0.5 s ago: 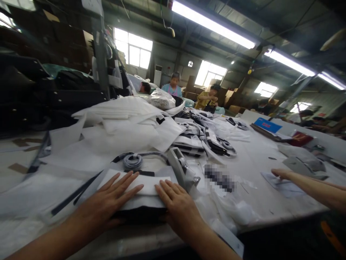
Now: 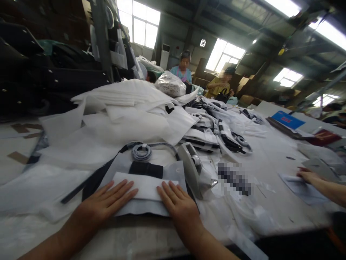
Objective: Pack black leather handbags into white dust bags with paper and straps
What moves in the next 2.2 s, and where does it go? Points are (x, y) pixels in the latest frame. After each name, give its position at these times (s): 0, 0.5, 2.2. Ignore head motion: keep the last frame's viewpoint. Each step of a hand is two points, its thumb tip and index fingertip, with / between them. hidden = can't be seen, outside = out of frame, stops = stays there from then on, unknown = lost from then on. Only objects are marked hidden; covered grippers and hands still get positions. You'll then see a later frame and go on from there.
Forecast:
left hand: (115, 202)/(135, 192) (133, 224)/(140, 192) (140, 206)/(154, 193)
right hand: (168, 200)/(158, 189) (163, 204)/(155, 191) (216, 218)/(214, 218)

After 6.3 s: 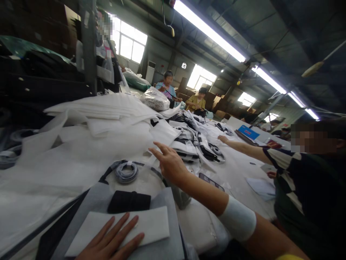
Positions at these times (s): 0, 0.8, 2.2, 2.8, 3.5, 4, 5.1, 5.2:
black leather handbag with grey protective wrap: (122, 222) (132, 219) (124, 218) stops
folded white foam sheet: (123, 230) (130, 210) (127, 223) stops
translucent white paper strip: hidden hidden (152, 158) (152, 158) (152, 158) (152, 160) (164, 175) (162, 194)
left hand: (123, 252)/(142, 236) (117, 237)/(144, 205) (121, 237)/(149, 226) (134, 230)/(146, 216) (145, 237)/(155, 213) (147, 233)/(159, 218) stops
right hand: (161, 158)/(151, 147) (126, 255)/(124, 254) unknown

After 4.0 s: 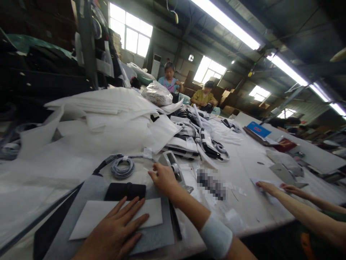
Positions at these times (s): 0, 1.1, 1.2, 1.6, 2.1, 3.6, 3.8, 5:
translucent white paper strip: (149, 156) (158, 172) (155, 192) (148, 202) (148, 208) outside outside outside
left hand: (138, 230)/(150, 216) (138, 232)/(150, 216) (137, 232)/(149, 216) (134, 231)/(150, 217) (133, 233)/(149, 218) (138, 242)/(151, 223) stops
right hand: (149, 174)/(151, 170) (147, 182)/(142, 183) (146, 203)/(138, 198) (146, 241)/(139, 220) outside/(135, 249) outside outside outside

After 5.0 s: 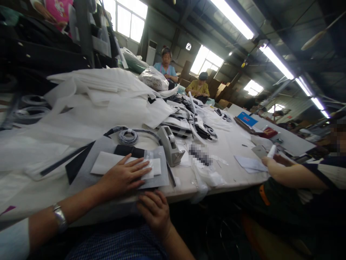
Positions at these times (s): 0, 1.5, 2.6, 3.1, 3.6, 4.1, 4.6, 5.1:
translucent white paper strip: (142, 202) (142, 203) (155, 157) (154, 152) (149, 158) stops
left hand: (142, 180)/(153, 169) (141, 181)/(149, 172) (133, 174)/(145, 167) (137, 173)/(145, 167) (139, 177)/(145, 170) (139, 176)/(146, 169) (139, 176)/(146, 168) (138, 175)/(147, 161)
right hand: (144, 209)/(137, 206) (147, 218)/(142, 214) (150, 165)/(149, 168) (149, 162)/(152, 167) (158, 194)/(152, 185) (150, 171)/(147, 174) (148, 171)/(147, 171) (152, 168)/(146, 169)

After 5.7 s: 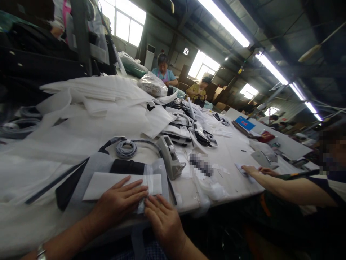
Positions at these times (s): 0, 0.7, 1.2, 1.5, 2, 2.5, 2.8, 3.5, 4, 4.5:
translucent white paper strip: (147, 188) (138, 234) (137, 247) (149, 248) (159, 206) (159, 198) (152, 188) (149, 177) stops
left hand: (137, 199)/(148, 193) (138, 208)/(151, 195) (138, 208)/(150, 196) (138, 208)/(150, 196) (138, 206)/(149, 197) (142, 204)/(148, 198) (137, 201)/(146, 195) stops
right hand: (150, 214)/(144, 212) (156, 231)/(149, 223) (141, 237)/(136, 236) (148, 239)/(141, 236) (150, 205)/(142, 203) (155, 199)/(149, 198) (154, 186)/(148, 182) (150, 182)/(146, 168) (150, 182)/(151, 161) (150, 179)/(153, 156)

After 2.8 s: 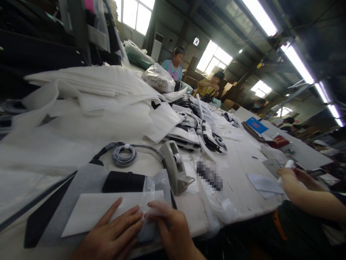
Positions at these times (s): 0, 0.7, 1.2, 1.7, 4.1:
translucent white paper strip: (152, 219) (150, 199) (148, 195) (149, 193) (151, 199)
left hand: (132, 234)/(145, 224) (131, 233)/(141, 223) (131, 231)/(144, 219) (131, 230)/(145, 219) (132, 232)/(152, 219)
right hand: (155, 216)/(148, 209) (150, 205)/(146, 187) (150, 202)/(153, 175) (150, 198)/(156, 169) (196, 219)/(185, 219)

